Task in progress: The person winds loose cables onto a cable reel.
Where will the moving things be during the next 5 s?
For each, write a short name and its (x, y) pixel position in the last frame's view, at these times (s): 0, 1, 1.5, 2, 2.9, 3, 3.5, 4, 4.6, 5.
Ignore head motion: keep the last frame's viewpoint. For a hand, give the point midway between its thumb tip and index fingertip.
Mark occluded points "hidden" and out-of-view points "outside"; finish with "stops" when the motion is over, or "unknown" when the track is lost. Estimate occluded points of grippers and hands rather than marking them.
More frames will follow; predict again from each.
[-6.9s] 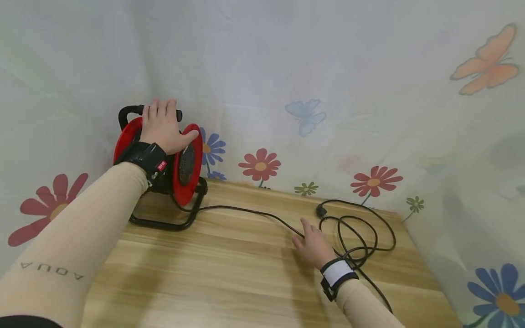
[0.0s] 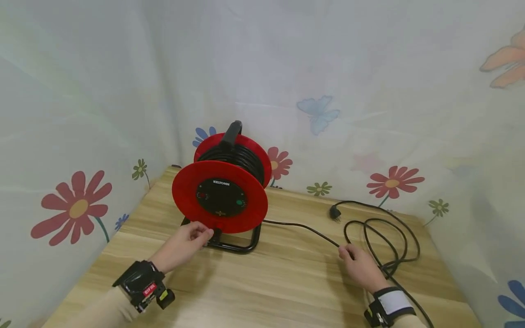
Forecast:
black power cable with plug: (348, 241) (350, 245) (360, 250) (363, 251) (363, 248) (363, 248) (361, 246) (358, 244) (353, 242) (350, 242)
left hand: (217, 231) (226, 239) (224, 238) (216, 234) (208, 229) (205, 228) (198, 222) (193, 217) (189, 210) (188, 205)
right hand: (340, 246) (348, 253) (363, 259) (369, 262) (361, 260) (360, 259) (351, 258) (344, 257) (334, 254) (328, 254)

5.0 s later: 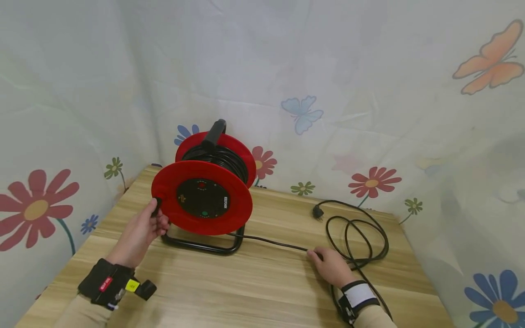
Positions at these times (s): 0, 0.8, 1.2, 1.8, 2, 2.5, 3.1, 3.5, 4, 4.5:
black power cable with plug: (332, 241) (327, 245) (325, 246) (321, 245) (320, 245) (318, 245) (315, 247) (314, 248) (321, 251) (347, 249)
left hand: (169, 206) (168, 192) (171, 189) (175, 185) (177, 184) (184, 182) (196, 182) stops
right hand: (311, 253) (298, 251) (294, 250) (288, 248) (286, 248) (280, 247) (272, 244) (275, 249) (323, 262) (355, 256)

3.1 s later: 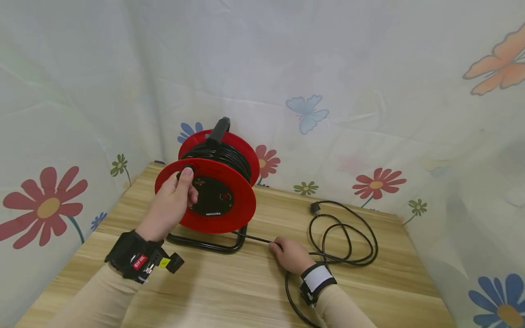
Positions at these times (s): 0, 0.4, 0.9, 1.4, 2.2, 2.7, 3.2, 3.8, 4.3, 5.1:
black power cable with plug: (317, 248) (317, 248) (324, 251) (350, 250) (348, 253) (346, 252) (344, 252) (341, 251) stops
left hand: (200, 181) (201, 181) (201, 181) (201, 181) (202, 178) (207, 180) (210, 180) (216, 182) (223, 184) (227, 186)
right hand: (275, 244) (277, 249) (325, 263) (358, 258) (351, 256) (349, 255) (346, 256) (342, 253) (340, 251) (337, 252)

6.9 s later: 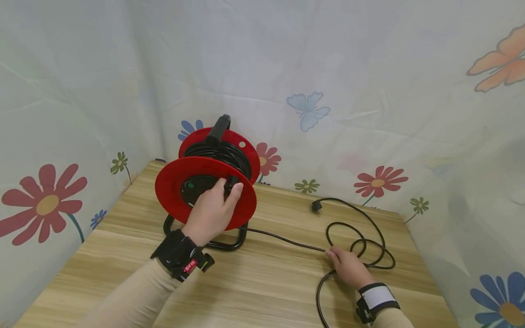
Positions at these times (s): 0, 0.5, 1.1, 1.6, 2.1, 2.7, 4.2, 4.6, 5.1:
black power cable with plug: (332, 246) (330, 244) (325, 242) (323, 241) (321, 241) (319, 244) (327, 243) (351, 247) (363, 251)
left hand: (244, 190) (246, 193) (251, 202) (252, 204) (253, 207) (253, 222) (238, 234) stops
right hand: (328, 252) (326, 252) (318, 249) (317, 249) (315, 248) (299, 244) (326, 245) (351, 249) (364, 253)

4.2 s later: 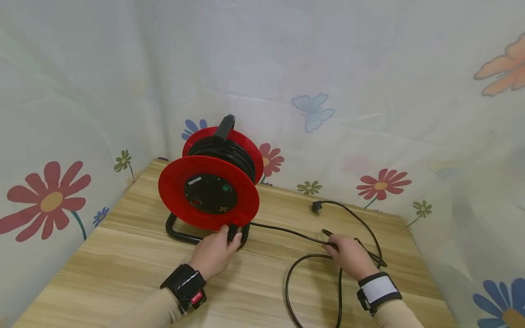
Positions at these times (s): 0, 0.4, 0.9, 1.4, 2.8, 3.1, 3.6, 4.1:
black power cable with plug: (330, 245) (354, 249) (365, 253) (362, 257) (356, 247) (349, 247) (340, 247) (332, 248)
left hand: (240, 234) (240, 235) (240, 236) (240, 237) (226, 238) (220, 237) (213, 237) (205, 234)
right hand: (329, 247) (354, 251) (366, 256) (362, 260) (358, 248) (350, 248) (340, 247) (331, 250)

